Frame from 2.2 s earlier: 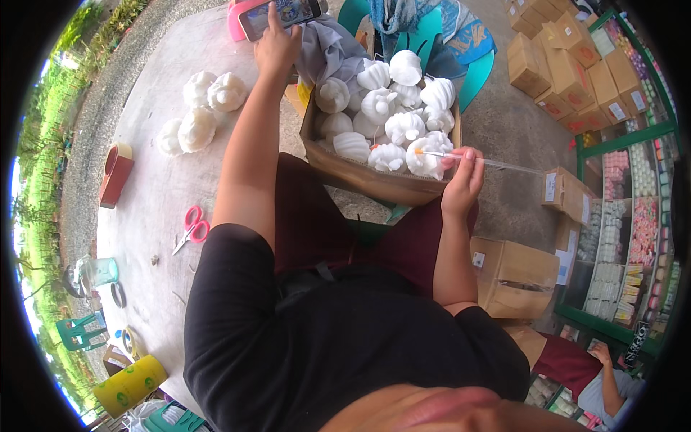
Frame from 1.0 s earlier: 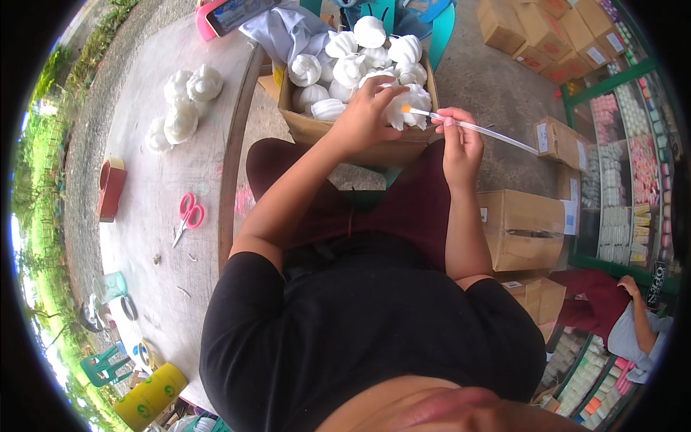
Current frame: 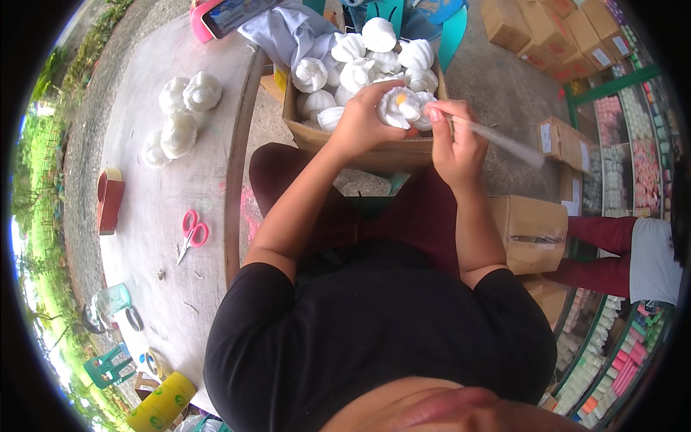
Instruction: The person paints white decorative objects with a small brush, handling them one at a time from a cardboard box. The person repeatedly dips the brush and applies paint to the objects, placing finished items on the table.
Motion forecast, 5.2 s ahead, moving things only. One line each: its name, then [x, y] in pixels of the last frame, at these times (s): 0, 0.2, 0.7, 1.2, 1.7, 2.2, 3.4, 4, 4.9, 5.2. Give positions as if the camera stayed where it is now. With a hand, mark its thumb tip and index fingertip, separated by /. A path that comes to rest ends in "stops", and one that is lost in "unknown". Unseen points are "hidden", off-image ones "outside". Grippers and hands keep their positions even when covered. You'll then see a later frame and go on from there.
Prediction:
small clear-handled paintbrush: [473, 127] [459, 112] [470, 98] [482, 103] [474, 121] [481, 108] [438, 149] [459, 124] stops
white flower-shaped candle: [399, 107] [398, 107] [404, 111] [401, 110] [395, 106] [392, 103] [369, 89] [370, 87] [372, 85] [376, 88]
left hand: [407, 133]/[400, 85] [407, 131]/[402, 83] [406, 132]/[408, 85] [397, 127]/[407, 82] [402, 128]/[390, 79] [401, 125]/[390, 84] [368, 79]/[367, 71] [368, 78]/[363, 66] [378, 88]/[364, 65] [390, 96]/[370, 71]
right hand: [430, 114]/[433, 107] [423, 105]/[423, 100] [438, 96]/[439, 94] [448, 96]/[450, 97] [442, 102]/[447, 98] [454, 97]/[455, 104] [404, 120]/[411, 115] [424, 107]/[425, 105] [422, 106]/[422, 105] [428, 102]/[430, 99]

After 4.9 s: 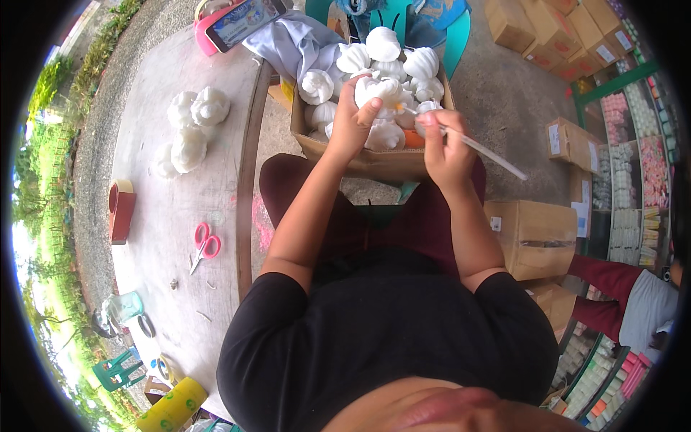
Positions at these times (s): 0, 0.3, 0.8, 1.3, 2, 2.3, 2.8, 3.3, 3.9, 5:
small clear-handled paintbrush: [462, 137] [466, 137] [460, 136] [461, 138] [482, 108] [479, 112] [473, 117] [457, 140] [484, 135] [476, 127]
white flower-shaped candle: [378, 96] [382, 99] [387, 102] [393, 108] [390, 114] [391, 118] [396, 122] [395, 120] [399, 114] [379, 100]
left hand: [384, 100]/[370, 76] [395, 107]/[375, 81] [403, 125]/[378, 80] [400, 130]/[391, 82] [392, 135]/[386, 88] [395, 139]/[389, 92] [396, 143]/[395, 96] [406, 140]/[393, 93] [409, 139]/[394, 87] [395, 107]/[377, 82]
right hand: [427, 118]/[428, 116] [434, 114]/[436, 110] [428, 120]/[430, 118] [424, 124]/[426, 122] [450, 95]/[450, 99] [444, 101]/[445, 106] [437, 108]/[441, 113] [433, 122]/[437, 126] [456, 119]/[458, 122] [446, 117]/[444, 120]

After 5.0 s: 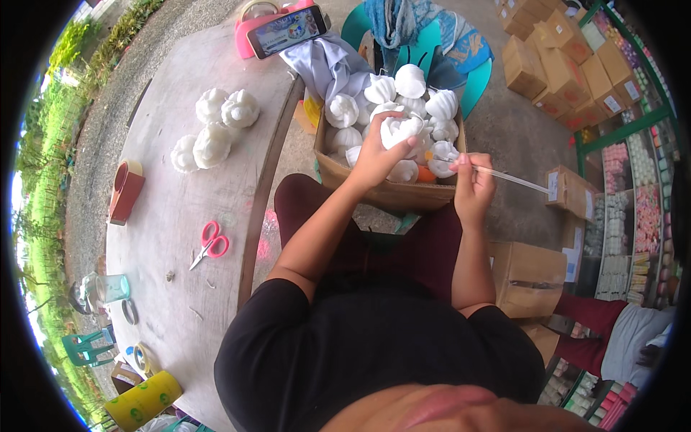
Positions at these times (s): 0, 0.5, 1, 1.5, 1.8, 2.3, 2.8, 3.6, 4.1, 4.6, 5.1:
small clear-handled paintbrush: [486, 171] [485, 169] [486, 168] [492, 164] [492, 164] [491, 163] [490, 159] [491, 178] [485, 172] [451, 148] [448, 151]
white flower-shaped candle: [402, 134] [406, 135] [407, 142] [415, 153] [417, 152] [417, 151] [415, 150] [422, 153] [415, 144] [331, 124] [350, 132]
left hand: [415, 143]/[401, 117] [416, 142]/[404, 119] [419, 160]/[406, 121] [415, 180]/[416, 125] [419, 180]/[416, 122] [419, 180]/[414, 120] [417, 178]/[412, 120] [427, 179]/[421, 125] [428, 170]/[409, 117] [308, 107]/[338, 96] [324, 107]/[357, 103]
right hand: [460, 158]/[457, 160] [464, 155]/[461, 158] [464, 154]/[464, 159] [463, 148]/[465, 152] [459, 144]/[464, 151] [462, 143]/[465, 150] [463, 142]/[468, 150] [455, 157]/[462, 155] [468, 149]/[472, 141] [434, 146]/[428, 139] [429, 173]/[425, 172]

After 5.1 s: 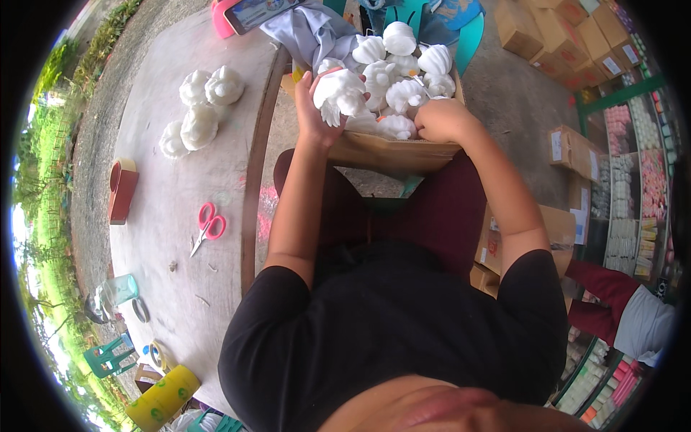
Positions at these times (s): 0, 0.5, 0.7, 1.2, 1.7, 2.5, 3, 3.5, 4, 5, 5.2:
white flower-shaped candle: [339, 95] [333, 82] [337, 81] [336, 81] [336, 76] [372, 79] [371, 79] [370, 77] [373, 77] [377, 85] [379, 86]
orange utility knife: [429, 132] [429, 132] [428, 133] [433, 132] [441, 126] [448, 62] [454, 61] [432, 81] [420, 92] stops
left hand: [309, 73]/[343, 66] [304, 71]/[340, 64] [308, 70]/[338, 63] [316, 72]/[337, 65] [307, 68]/[340, 63] [384, 87]/[348, 56] [378, 83]/[353, 61] [377, 84]/[352, 62] [385, 96]/[357, 63] [390, 110]/[362, 65] [389, 114]/[362, 66]
right hand: [427, 131]/[423, 131] [426, 129]/[425, 133] [427, 130]/[427, 133] [426, 132]/[430, 128] [454, 133]/[448, 119] [431, 99]/[446, 62] [446, 80]/[450, 60] [413, 100]/[423, 73] [393, 108]/[397, 73] [397, 106]/[398, 73] [400, 104]/[399, 74]

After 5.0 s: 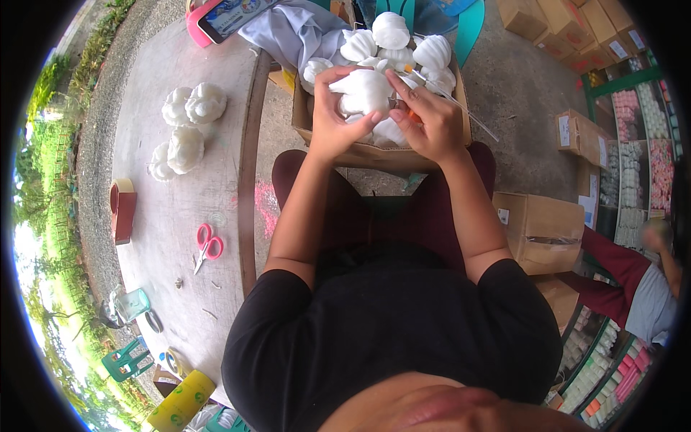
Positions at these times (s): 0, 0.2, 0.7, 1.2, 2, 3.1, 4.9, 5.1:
white flower-shaped candle: [363, 94] [365, 96] [353, 76] [369, 89] [216, 126] [200, 113] stops
orange utility knife: [411, 111] [412, 111] [411, 110] [413, 109] [427, 103] [418, 102] [439, 110] [465, 111]
white ribbed flower-shaped candle: [355, 129] [355, 129] [355, 129] [355, 129] [355, 129] [349, 117] [355, 100] [342, 112]
left hand: [382, 116]/[348, 68] [381, 121]/[348, 69] [352, 80]/[343, 56] [364, 97]/[373, 78] [224, 136]/[198, 115] [356, 133]/[349, 88] [368, 117]/[341, 82] [345, 114]/[336, 89]
right hand: [389, 111]/[388, 74] [393, 108]/[390, 75] [389, 107]/[391, 72] [391, 107]/[390, 76] [406, 96]/[415, 71] [400, 99]/[407, 82] [419, 105]/[426, 77] [475, 96]/[463, 79]

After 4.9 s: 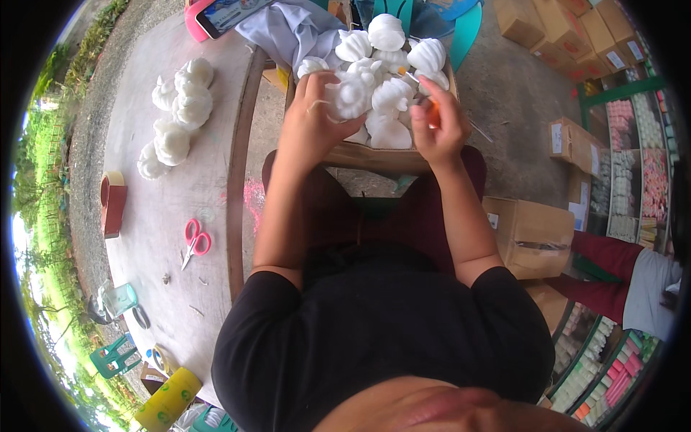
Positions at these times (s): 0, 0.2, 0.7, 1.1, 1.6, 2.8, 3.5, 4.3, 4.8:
orange utility knife: [431, 110] [456, 112] [454, 102] [434, 110] [460, 110] [420, 110] [448, 102] [477, 120] [484, 119]
white ribbed flower-shaped candle: [347, 97] [333, 109] [329, 92] [353, 96] [329, 111] [359, 82] [340, 88] [340, 78] [347, 85]
left hand: [359, 114]/[333, 78] [335, 111]/[328, 86] [296, 77]/[355, 76] [329, 71]/[362, 77] [342, 125]/[318, 94] [337, 69]/[367, 71] [301, 68]/[361, 74] [352, 94]/[341, 63] [422, 127]/[428, 103]
right hand: [410, 104]/[419, 77] [467, 97]/[456, 80] [458, 96]/[448, 79] [413, 104]/[417, 85] [473, 99]/[460, 80] [399, 108]/[406, 85] [430, 100]/[436, 76] [509, 114]/[485, 90] [511, 126]/[509, 103]

